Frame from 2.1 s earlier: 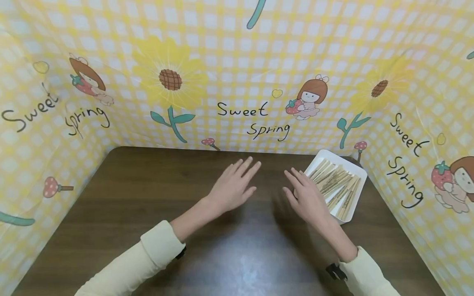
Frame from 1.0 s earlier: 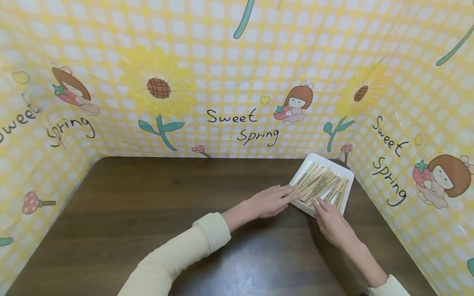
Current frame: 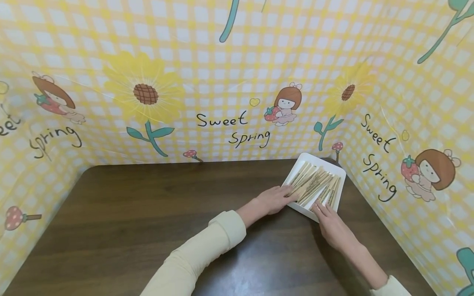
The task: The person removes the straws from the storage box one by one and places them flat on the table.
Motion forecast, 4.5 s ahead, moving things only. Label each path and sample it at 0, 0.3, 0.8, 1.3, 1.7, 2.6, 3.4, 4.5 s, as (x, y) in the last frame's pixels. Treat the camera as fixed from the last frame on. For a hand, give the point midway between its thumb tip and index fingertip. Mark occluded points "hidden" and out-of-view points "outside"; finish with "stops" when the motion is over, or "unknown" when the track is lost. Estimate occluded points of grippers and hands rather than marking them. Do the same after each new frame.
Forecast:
white plastic storage tray: (313, 187) (314, 187) (313, 186) (307, 186) (301, 186) (281, 186) (265, 187) (245, 189)
left hand: (283, 197) (283, 198) (283, 197) (280, 197) (275, 199) (258, 203) (243, 208) (224, 216)
right hand: (308, 212) (311, 213) (312, 214) (308, 214) (303, 213) (287, 214) (274, 217) (257, 218)

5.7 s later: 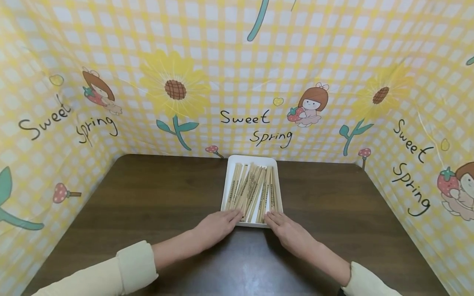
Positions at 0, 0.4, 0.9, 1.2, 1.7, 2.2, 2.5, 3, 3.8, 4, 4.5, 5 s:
right hand: (265, 220) (264, 220) (259, 215) (257, 203) (252, 192) (251, 192) (250, 195) (245, 192) (246, 195) (245, 195) (243, 190) (249, 184)

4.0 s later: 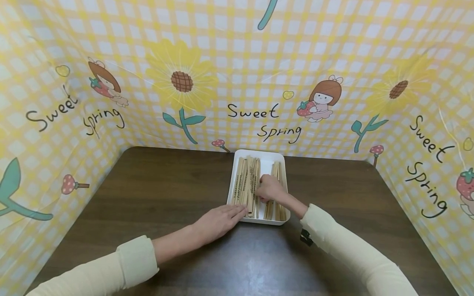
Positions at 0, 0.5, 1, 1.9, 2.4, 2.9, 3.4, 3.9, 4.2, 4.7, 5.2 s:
paper-wrapped straw: (257, 188) (259, 188) (264, 185) (297, 184) (310, 193) (317, 198) stops
right hand: (251, 191) (249, 186) (255, 180) (286, 179) (299, 188) (307, 194) (310, 194) (308, 195) (305, 192) (292, 184) (272, 178)

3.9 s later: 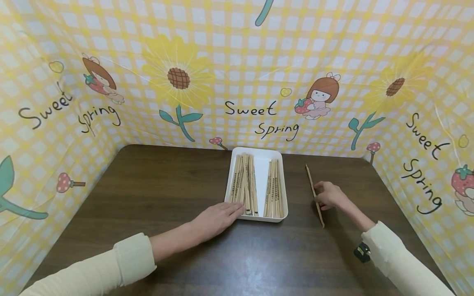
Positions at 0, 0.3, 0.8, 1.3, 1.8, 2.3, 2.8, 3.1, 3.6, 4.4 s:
paper-wrapped straw: hidden hidden hidden hidden hidden (254, 186) (255, 186) (256, 186) (260, 186) (273, 180)
right hand: (305, 193) (303, 190) (289, 181) (269, 176) (255, 182) (249, 184) (249, 185) (249, 185) (253, 182) (266, 177)

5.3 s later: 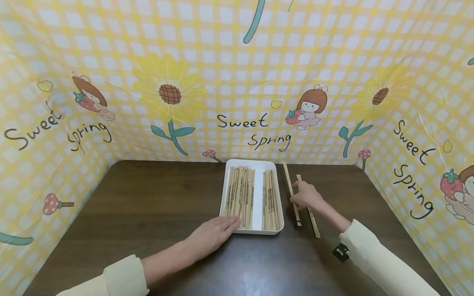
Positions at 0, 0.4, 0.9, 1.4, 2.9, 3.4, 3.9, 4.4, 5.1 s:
paper-wrapped straw: (292, 195) (301, 198) (309, 204) stops
right hand: (284, 191) (293, 196) (301, 200) (303, 203) (269, 193) (254, 194) (247, 196) stops

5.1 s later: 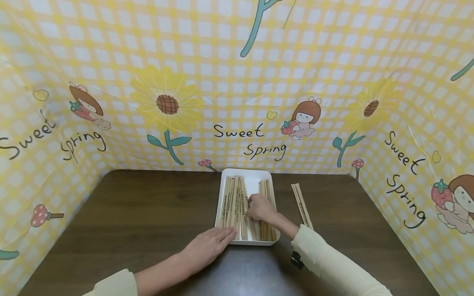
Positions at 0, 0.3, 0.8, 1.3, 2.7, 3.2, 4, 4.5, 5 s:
paper-wrapped straw: (248, 208) (249, 208) (256, 202) (274, 199) (310, 210) (313, 213) stops
right hand: (241, 206) (241, 206) (247, 199) (264, 193) (300, 206) (303, 208) (302, 209) (288, 200) (269, 195)

